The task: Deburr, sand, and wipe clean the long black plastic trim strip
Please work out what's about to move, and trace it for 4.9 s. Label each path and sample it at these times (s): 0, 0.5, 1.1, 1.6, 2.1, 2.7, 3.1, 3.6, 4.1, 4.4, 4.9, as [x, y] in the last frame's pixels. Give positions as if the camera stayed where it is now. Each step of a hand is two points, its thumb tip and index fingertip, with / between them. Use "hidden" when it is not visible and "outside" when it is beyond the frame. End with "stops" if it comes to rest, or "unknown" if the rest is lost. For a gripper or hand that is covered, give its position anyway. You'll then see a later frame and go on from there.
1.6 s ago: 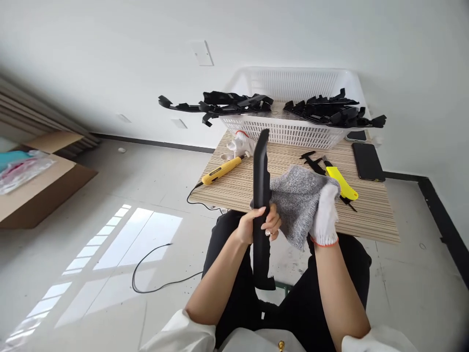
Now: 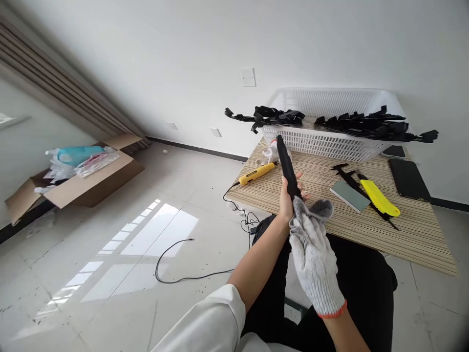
long black plastic trim strip: [294, 192] [292, 192] [294, 191] [295, 218] [295, 214] [302, 224] [297, 209] [295, 202] [295, 203] [297, 208] [300, 213]
grey wiping cloth: [311, 213] [293, 187] [304, 210] [284, 174] [307, 170] [314, 189] [316, 241] [309, 255] [311, 254] [307, 263] [309, 261]
left hand: [284, 175]/[301, 173] [281, 179]/[297, 171] [285, 177]/[299, 175] [279, 175]/[296, 168] [285, 179]/[304, 176] [287, 178]/[302, 173] [288, 175]/[299, 177] [287, 172]/[299, 178] [289, 172]/[302, 179] [289, 172]/[300, 179] [291, 184]/[303, 195]
right hand: [293, 236]/[297, 211] [274, 199]/[290, 179] [280, 232]/[295, 208] [268, 175]/[288, 163] [271, 156]/[291, 150] [276, 183]/[292, 171] [276, 260]/[291, 229] [298, 267]/[291, 257] [300, 258]/[296, 244] [298, 281]/[295, 266] [301, 275]/[304, 259]

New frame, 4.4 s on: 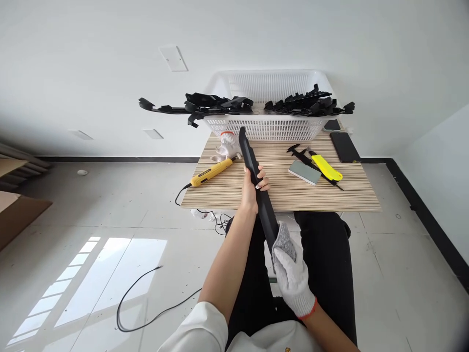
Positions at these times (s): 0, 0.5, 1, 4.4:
long black plastic trim strip: [262, 198] [264, 202] [220, 208] [126, 277]
grey wiping cloth: [283, 244] [283, 242] [277, 289] [257, 287]
left hand: [246, 164]/[259, 168] [249, 176]/[263, 184] [236, 230]/[258, 225] [32, 287]/[155, 255]
right hand: [278, 263]/[273, 251] [279, 257]/[280, 242] [281, 240]/[274, 255] [251, 271]/[248, 251]

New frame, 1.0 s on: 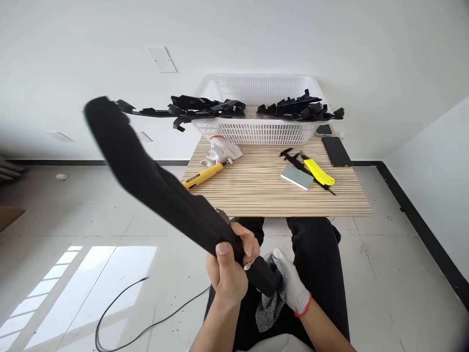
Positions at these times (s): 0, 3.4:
long black plastic trim strip: [202, 220] [74, 314]
grey wiping cloth: [269, 301] [246, 302]
right hand: [273, 247]/[266, 263] [239, 285]/[237, 262]

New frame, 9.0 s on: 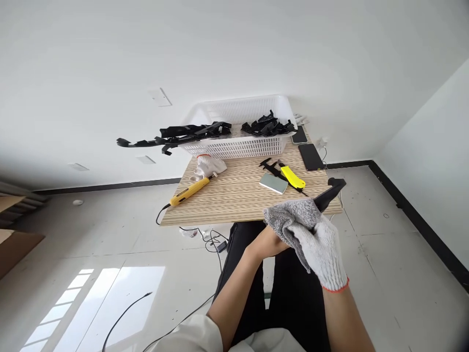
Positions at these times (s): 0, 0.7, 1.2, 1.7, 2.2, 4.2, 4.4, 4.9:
long black plastic trim strip: [317, 204] [283, 186] [278, 204] [268, 188] [261, 179] [218, 217] [214, 218] [219, 221]
grey wiping cloth: [291, 220] [266, 209] [252, 236] [250, 216] [247, 208] [216, 196] stops
left hand: [299, 243]/[301, 232] [273, 247]/[269, 238] [258, 246]/[265, 243] [256, 233]/[262, 237] [260, 239]/[261, 236] [226, 249]/[232, 235] [225, 247]/[231, 235] [229, 250]/[237, 243]
right hand: [291, 220]/[290, 214] [276, 208]/[281, 209] [260, 235]/[260, 226] [259, 217]/[260, 216] [256, 209]/[257, 213] [276, 171]/[281, 170] [278, 175]/[285, 168] [274, 175]/[282, 171]

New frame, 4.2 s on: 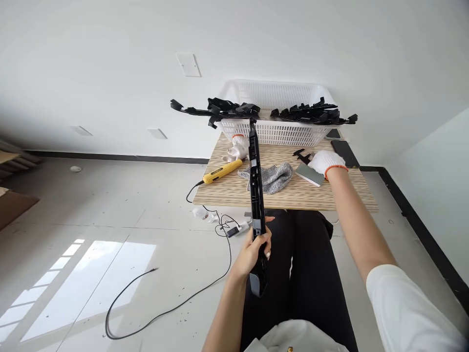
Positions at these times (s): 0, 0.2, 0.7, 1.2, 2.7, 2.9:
long black plastic trim strip: [257, 200] [254, 201] [260, 205] [253, 213] [272, 213] [271, 211]
black caliper: [303, 157] [303, 157] [303, 157] [298, 156] [279, 186] [277, 184]
left hand: [268, 232]/[270, 220] [267, 230]/[268, 220] [273, 233]/[274, 228] [269, 234]/[267, 226] [284, 224]/[278, 224] [283, 223]/[280, 223]
right hand: [311, 163]/[314, 163] [311, 168]/[317, 162] [307, 167]/[314, 164] [300, 159]/[308, 163] [278, 194]/[284, 198] [277, 192]/[282, 195]

